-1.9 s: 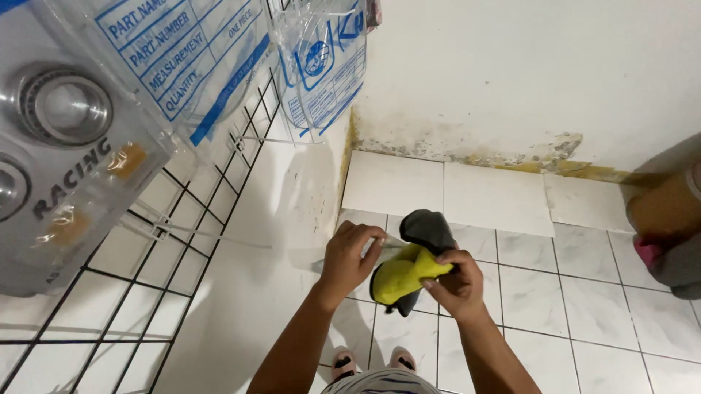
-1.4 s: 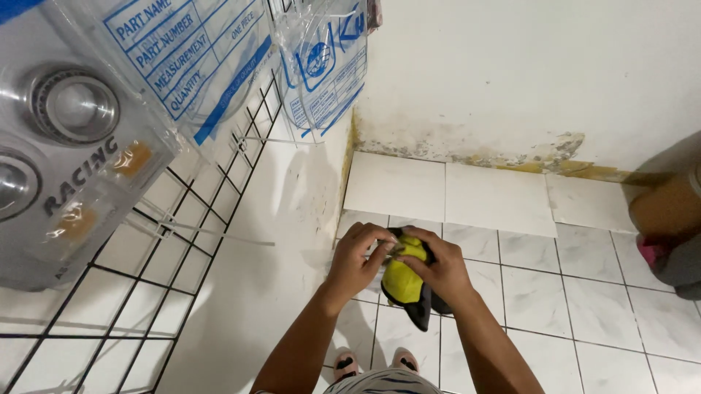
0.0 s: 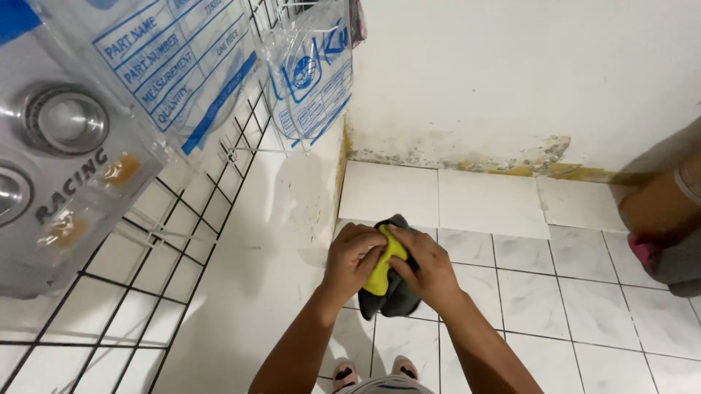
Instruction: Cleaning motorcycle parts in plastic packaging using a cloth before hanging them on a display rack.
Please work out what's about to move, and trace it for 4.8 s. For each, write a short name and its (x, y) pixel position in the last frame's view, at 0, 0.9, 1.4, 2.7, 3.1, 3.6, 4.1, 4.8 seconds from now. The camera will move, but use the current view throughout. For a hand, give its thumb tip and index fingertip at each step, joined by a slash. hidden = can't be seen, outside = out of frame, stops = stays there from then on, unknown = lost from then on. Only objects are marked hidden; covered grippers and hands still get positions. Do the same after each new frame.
yellow and grey cloth: (388, 271) (429, 277) (420, 291) (460, 257) (428, 273) (425, 271) (431, 274) (437, 266)
clutch cable in clear bag with blue print: (372, 252) (363, 259) (373, 274) (383, 264) (377, 273) (355, 278) (367, 261) (376, 262)
left hand: (381, 241)/(387, 242) (327, 233)/(329, 209) (363, 263)/(365, 260) (345, 258)/(349, 255) (381, 275)/(372, 241) (394, 252)/(396, 254) (365, 239)/(364, 241) (318, 250)/(348, 270)
right hand: (389, 257)/(392, 226) (432, 259)/(426, 246) (422, 265)/(412, 253) (434, 272)/(505, 231) (423, 265)/(439, 220) (425, 267)/(434, 228) (433, 268)/(429, 250) (441, 280)/(435, 278)

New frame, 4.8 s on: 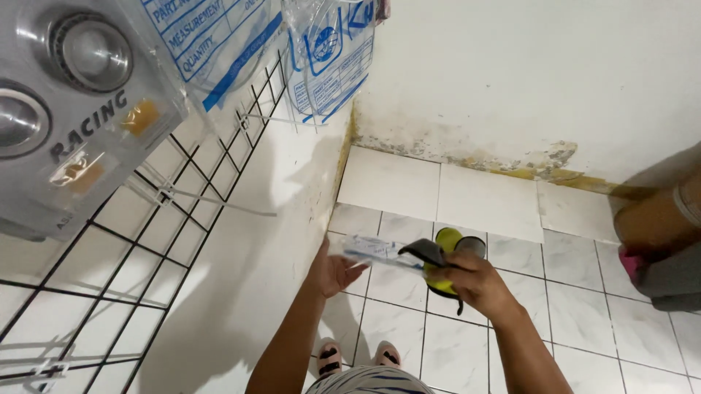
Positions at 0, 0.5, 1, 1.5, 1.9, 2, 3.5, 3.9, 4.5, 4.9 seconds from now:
yellow and grey cloth: (444, 263) (463, 290) (547, 288) (475, 272) (473, 260) (473, 257) (450, 263) (467, 248) (508, 165) (504, 98)
clutch cable in clear bag with blue print: (381, 252) (404, 248) (381, 220) (398, 249) (393, 249) (392, 244) (386, 215) (398, 196) (433, 124) (427, 55)
left hand: (323, 233)/(350, 257) (351, 235)/(357, 216) (333, 240)/(338, 207) (336, 254)/(345, 227) (337, 255)/(346, 226) (338, 254)/(342, 225) (326, 209)/(327, 183) (332, 190)/(316, 158) (357, 133)/(339, 119) (354, 88)/(346, 74)
right hand: (445, 278)/(440, 275) (472, 313)/(464, 300) (582, 291)/(600, 264) (480, 227)/(473, 208) (474, 217)/(475, 210) (476, 214)/(478, 209) (448, 222)/(450, 215) (464, 205)/(468, 198) (499, 122)/(502, 112) (498, 48)/(495, 40)

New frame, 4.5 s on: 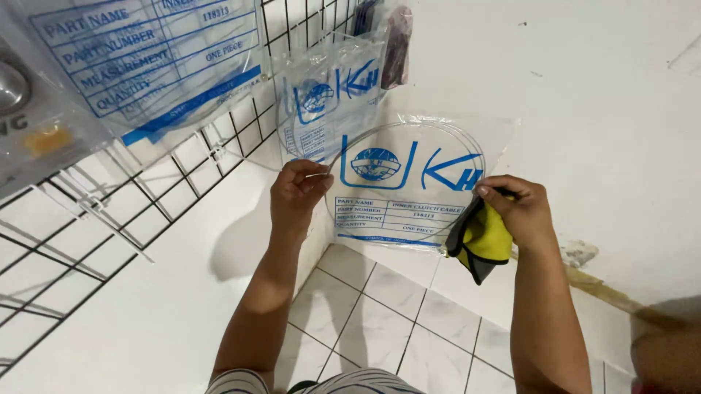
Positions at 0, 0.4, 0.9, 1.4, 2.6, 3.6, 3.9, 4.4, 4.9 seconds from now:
yellow and grey cloth: (481, 236) (484, 170) (481, 120) (491, 75) (472, 57) (472, 61) (463, 64) (440, 56) (420, 48)
clutch cable in clear bag with blue print: (407, 184) (407, 119) (413, 71) (439, 9) outside (411, 6) (403, 3) outside outside
left hand: (331, 180)/(316, 165) (330, 140)/(322, 126) (334, 95)/(329, 81) (385, 23)/(396, 2) outside (379, 5)/outside (379, 3)/outside outside outside
right hand: (476, 192)/(480, 183) (482, 122)/(479, 114) (478, 66)/(475, 59) (493, 14)/(492, 3) outside outside outside outside outside

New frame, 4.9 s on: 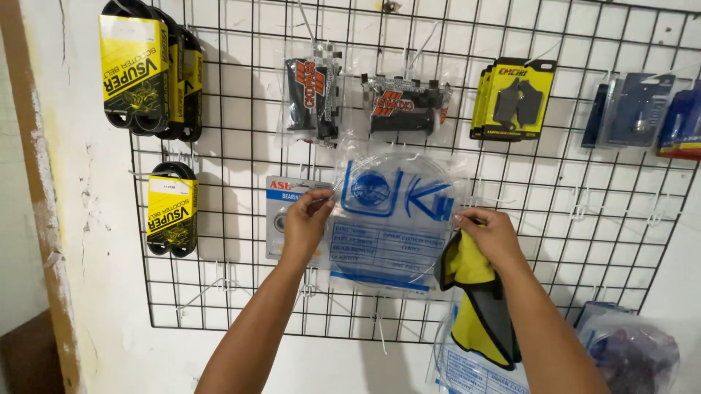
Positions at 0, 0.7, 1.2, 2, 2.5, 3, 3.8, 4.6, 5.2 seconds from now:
yellow and grey cloth: (478, 295) (466, 294) (468, 294) (508, 284) outside outside outside outside outside
clutch cable in clear bag with blue print: (394, 219) (390, 215) (393, 213) (392, 202) stops
black handlebar grips in clear bag with red print: (635, 352) (635, 352) (635, 352) (635, 352) (635, 352) (631, 296) (645, 327) outside outside
left hand: (332, 208)/(331, 197) (335, 217)/(332, 206) (336, 217)/(333, 207) (305, 215)/(306, 208) (289, 344)/(288, 337) outside outside outside outside
right hand: (457, 224)/(456, 218) (447, 225)/(446, 220) (448, 228)/(447, 223) (510, 224)/(505, 222) outside (613, 341)/(676, 331) (650, 382)/(664, 361) outside outside

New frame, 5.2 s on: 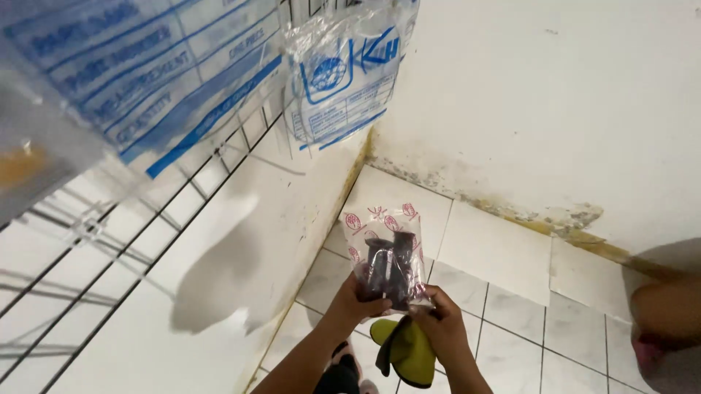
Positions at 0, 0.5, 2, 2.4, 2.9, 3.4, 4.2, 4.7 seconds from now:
yellow and grey cloth: (405, 350) outside (435, 327) (382, 342) (393, 318) (375, 341) (432, 326) (418, 345)
black handlebar grips in clear bag with red print: (386, 260) (367, 314) (367, 302) (370, 315) (366, 308) (359, 297) (360, 304) (356, 309)
left hand: (384, 304)/(379, 270) (357, 347)/(361, 314) (373, 345)/(366, 321) (375, 362)/(371, 335) (362, 355)/(368, 329) (360, 351)/(369, 320) (355, 347)/(362, 321) (357, 347)/(363, 322)
right hand: (413, 314)/(411, 293) (402, 358)/(399, 349) (428, 348)/(442, 335) (387, 348)/(375, 320) (399, 342)/(397, 320) (378, 353)/(398, 308) (445, 344)/(447, 312) (424, 334)/(427, 316)

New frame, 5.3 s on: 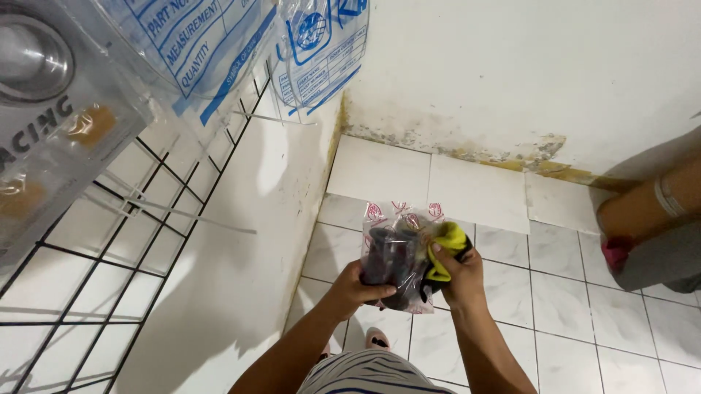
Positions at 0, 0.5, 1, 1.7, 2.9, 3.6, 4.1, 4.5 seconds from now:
yellow and grey cloth: (446, 254) (448, 244) (493, 218) (450, 272) (460, 260) (398, 266) (406, 280) (434, 260)
black handlebar grips in clear bag with red print: (400, 257) (401, 266) (397, 261) (400, 273) (386, 281) (387, 277) (389, 291) (380, 274)
left hand: (398, 296)/(390, 278) (398, 306)/(389, 286) (390, 301)/(385, 278) (386, 308)/(383, 284) (367, 248)/(396, 233) (376, 277)/(386, 239) (377, 277)/(399, 244) (339, 256)/(353, 218)
right hand: (436, 245)/(444, 233) (449, 244)/(462, 207) (516, 227)/(520, 205) (467, 245)/(448, 237) (477, 239)/(473, 223) (395, 270)/(402, 226) (410, 247)/(404, 223) (457, 204)/(459, 219)

